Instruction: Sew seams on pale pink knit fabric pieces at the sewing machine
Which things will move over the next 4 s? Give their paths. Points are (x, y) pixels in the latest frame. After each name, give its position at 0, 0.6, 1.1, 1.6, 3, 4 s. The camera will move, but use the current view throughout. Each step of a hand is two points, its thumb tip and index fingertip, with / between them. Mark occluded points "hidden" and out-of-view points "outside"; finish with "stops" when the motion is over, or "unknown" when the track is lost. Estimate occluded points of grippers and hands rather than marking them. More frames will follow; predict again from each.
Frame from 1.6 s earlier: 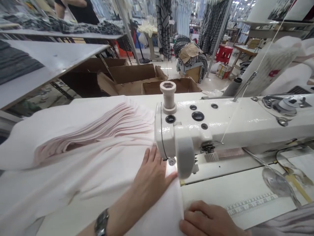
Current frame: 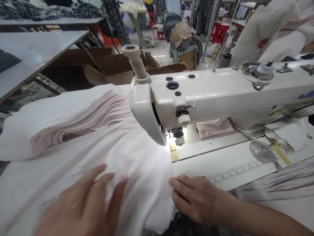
pale pink knit fabric piece: (135, 169) (135, 172) (133, 175) (124, 163) (121, 149) (118, 142)
left hand: (134, 181)/(135, 171) (164, 202)/(174, 181) (163, 198)/(172, 184) (164, 159)/(164, 147) (159, 158)/(167, 151) (157, 136)/(161, 135)
right hand: (181, 201)/(174, 196) (184, 198)/(177, 195) (180, 204)/(170, 196) (183, 195)/(180, 196) (178, 176)/(173, 176) (182, 158)/(168, 157)

